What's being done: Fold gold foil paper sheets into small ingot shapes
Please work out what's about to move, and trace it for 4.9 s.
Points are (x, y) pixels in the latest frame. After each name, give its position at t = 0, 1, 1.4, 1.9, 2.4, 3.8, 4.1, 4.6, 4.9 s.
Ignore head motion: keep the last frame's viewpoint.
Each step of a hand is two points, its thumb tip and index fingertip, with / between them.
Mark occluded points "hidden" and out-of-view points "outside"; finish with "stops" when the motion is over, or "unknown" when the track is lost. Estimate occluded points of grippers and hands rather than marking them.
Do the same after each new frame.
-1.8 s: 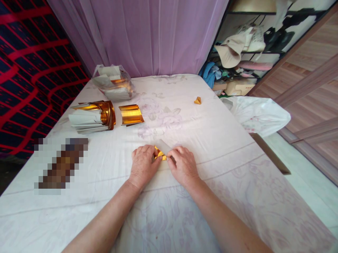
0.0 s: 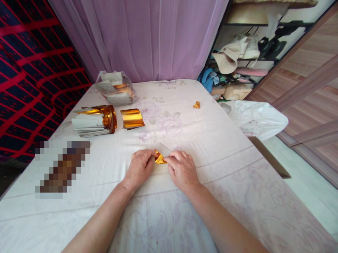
gold foil paper sheet with white backing: (161, 157) (164, 163) (164, 163) stops
left hand: (151, 159)/(158, 157) (157, 167)/(161, 162) (159, 166)/(162, 163) (160, 164)/(160, 165) (159, 163)/(159, 165) (159, 163)/(161, 163) (161, 163)/(162, 162) (160, 164)/(161, 163) (158, 164)/(162, 162)
right hand: (170, 164)/(163, 161) (171, 164)/(167, 162) (171, 163)/(167, 163) (171, 163)/(171, 167) (172, 163)/(171, 165) stops

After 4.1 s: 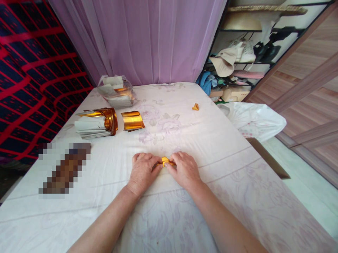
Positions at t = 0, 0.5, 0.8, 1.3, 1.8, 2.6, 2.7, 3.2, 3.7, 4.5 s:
right hand: (168, 163)/(171, 164) (172, 164)/(171, 164) (176, 163)/(171, 164) (176, 165)/(165, 160) (173, 165)/(165, 158) (176, 164)/(168, 158) (174, 165)/(165, 158) (167, 165)/(161, 158) (171, 163)/(165, 155) (175, 162)/(173, 164)

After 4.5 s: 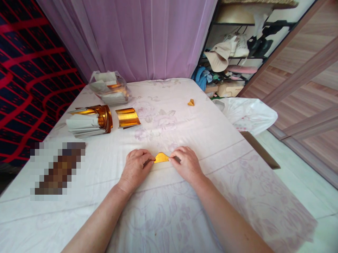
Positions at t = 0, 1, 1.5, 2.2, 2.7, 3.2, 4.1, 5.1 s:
left hand: (151, 161)/(155, 160) (151, 160)/(154, 155) (153, 160)/(155, 159) (152, 159)/(157, 154) (154, 161)/(157, 153) (156, 165)/(157, 160) (157, 168)/(158, 161) (159, 167)/(158, 161)
right hand: (171, 157)/(170, 160) (177, 157)/(171, 156) (176, 154)/(170, 151) (174, 161)/(164, 161) (169, 163)/(161, 164) (168, 167)/(163, 167) (164, 161)/(165, 163) (164, 161)/(165, 163)

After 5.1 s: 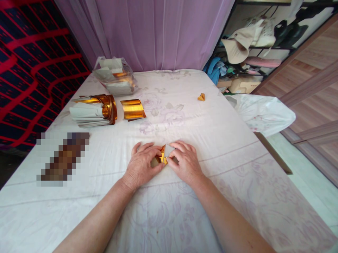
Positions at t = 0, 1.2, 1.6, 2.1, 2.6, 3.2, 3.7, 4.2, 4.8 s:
left hand: (163, 163)/(162, 157) (163, 163)/(163, 156) (162, 164)/(163, 156) (161, 164)/(164, 154) (158, 165)/(164, 155) (164, 167)/(164, 152) (156, 159)/(164, 152) (155, 156)/(157, 157) (163, 166)/(160, 163)
right hand: (169, 157)/(170, 160) (168, 159)/(169, 157) (173, 157)/(169, 156) (172, 157)/(170, 157) (172, 158)/(168, 157) (182, 153)/(173, 147) (177, 151)/(171, 152) (168, 161)/(165, 165) (173, 158)/(169, 160)

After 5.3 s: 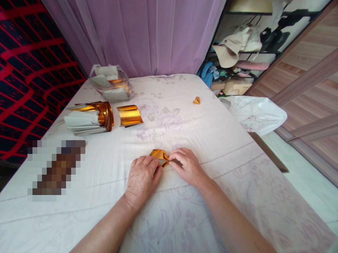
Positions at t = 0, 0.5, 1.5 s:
left hand: (159, 167)/(159, 168) (159, 169)/(165, 162) (161, 169)/(163, 163)

